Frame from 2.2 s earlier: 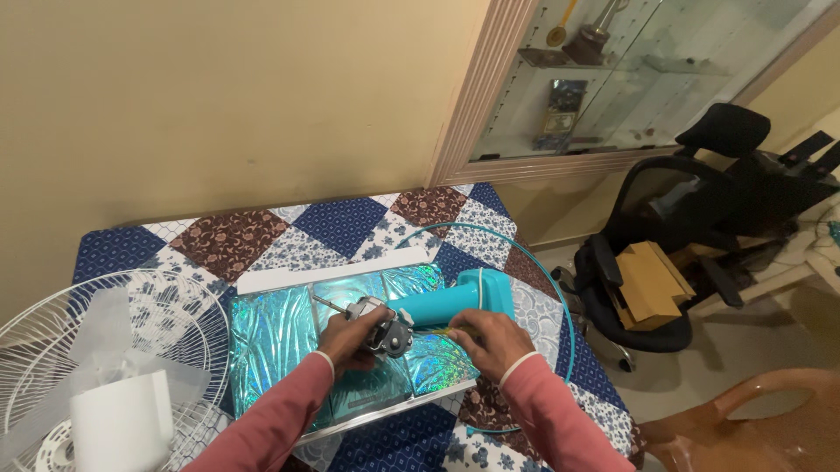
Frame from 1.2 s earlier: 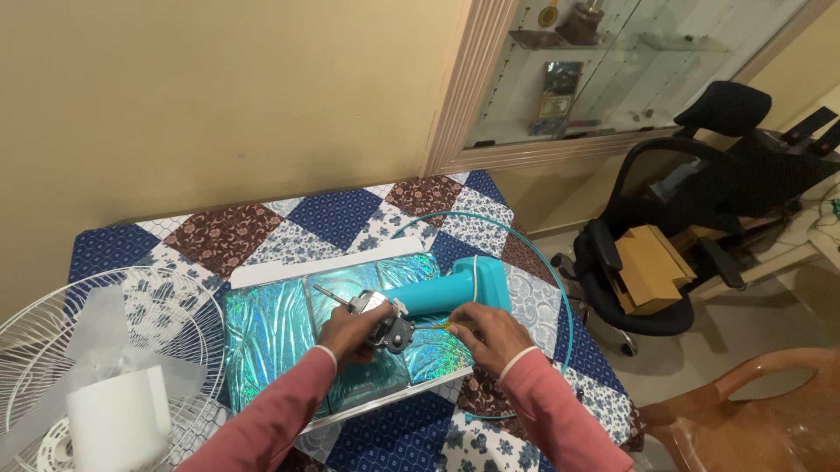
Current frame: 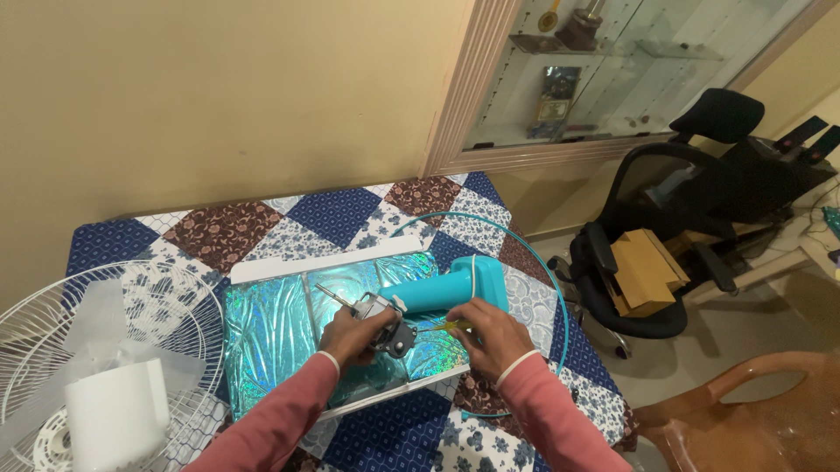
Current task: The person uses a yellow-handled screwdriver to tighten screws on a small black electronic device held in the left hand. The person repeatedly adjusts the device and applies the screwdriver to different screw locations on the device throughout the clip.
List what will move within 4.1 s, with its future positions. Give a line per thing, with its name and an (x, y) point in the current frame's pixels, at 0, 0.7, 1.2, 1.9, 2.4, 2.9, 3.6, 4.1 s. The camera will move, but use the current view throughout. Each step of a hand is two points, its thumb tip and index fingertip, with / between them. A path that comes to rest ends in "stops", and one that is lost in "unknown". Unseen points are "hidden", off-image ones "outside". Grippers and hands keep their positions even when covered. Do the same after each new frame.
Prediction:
yellow-handled screwdriver: (450, 325) (438, 328) (415, 330) (422, 328) (416, 323) stops
right hand: (451, 333)/(452, 320) (442, 334)/(445, 329) (426, 330)/(424, 329) (417, 327)/(436, 316) (432, 326)/(432, 326) (410, 321)/(432, 327) (418, 324)/(420, 321) (418, 320)/(432, 329)

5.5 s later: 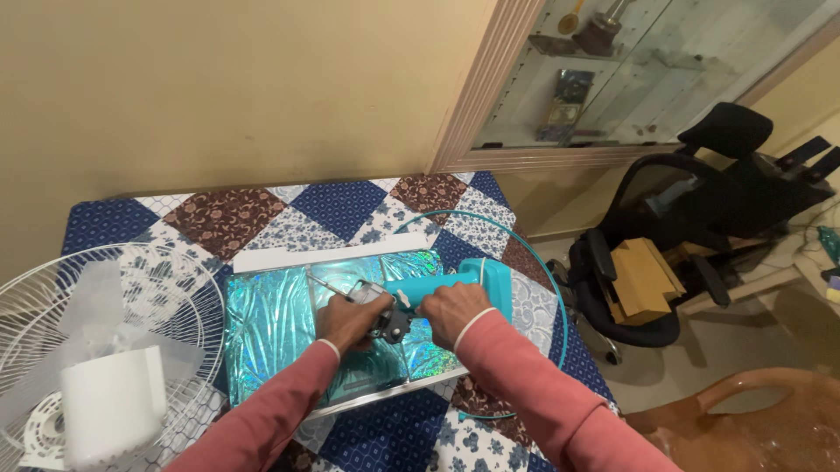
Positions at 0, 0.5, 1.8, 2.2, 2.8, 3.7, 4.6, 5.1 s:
black and silver fan motor: (381, 311) (362, 311) (348, 325) (348, 320) (351, 322) (354, 324) (382, 322) (388, 323)
yellow-handled screwdriver: (419, 316) (433, 305) (399, 336) (395, 335) (391, 328) (395, 324) (440, 323) (448, 328)
left hand: (389, 297)/(368, 316) (367, 291)/(364, 308) (348, 300)/(357, 312) (348, 299)/(357, 314) (352, 298)/(360, 316) (354, 297)/(361, 309) (389, 300)/(378, 323) (398, 306)/(380, 324)
right hand: (433, 313)/(431, 314) (432, 313)/(440, 302) (387, 351)/(380, 329) (379, 345)/(376, 327) (377, 327)/(371, 327) (385, 341)/(382, 321) (437, 327)/(440, 321) (452, 334)/(451, 328)

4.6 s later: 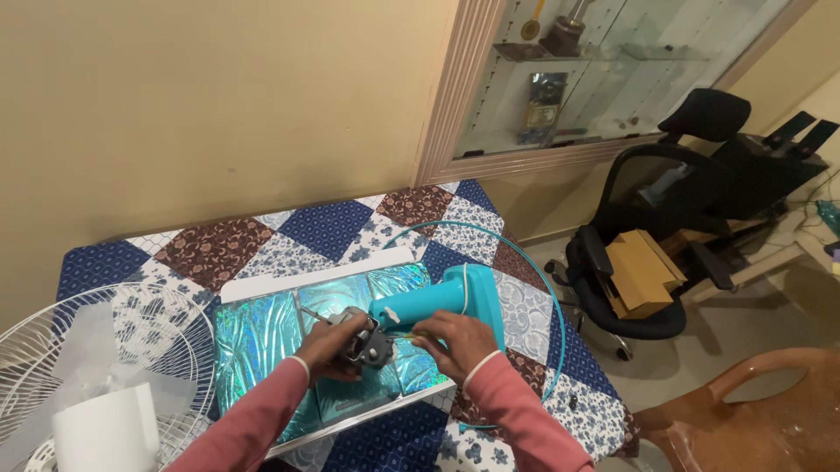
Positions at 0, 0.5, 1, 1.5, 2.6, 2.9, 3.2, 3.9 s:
black and silver fan motor: (364, 341) (370, 342) (372, 345) (373, 347) (372, 343) (367, 338) (352, 326) (354, 328)
yellow-handled screwdriver: (417, 337) (425, 342) (423, 347) hidden (412, 348) (421, 338) (402, 329) (400, 328)
left hand: (368, 319)/(362, 343) (377, 323)/(364, 344) (381, 326)/(364, 348) (384, 331)/(365, 349) (384, 328)/(360, 350) (374, 320)/(358, 343) (359, 309)/(342, 334) (361, 313)/(342, 336)
right hand: (414, 341)/(418, 335) (430, 347)/(429, 342) (432, 349)/(430, 348) (417, 358)/(426, 362) (417, 348)/(432, 347) (421, 344)/(428, 332) (409, 333)/(409, 327) (406, 334)/(406, 328)

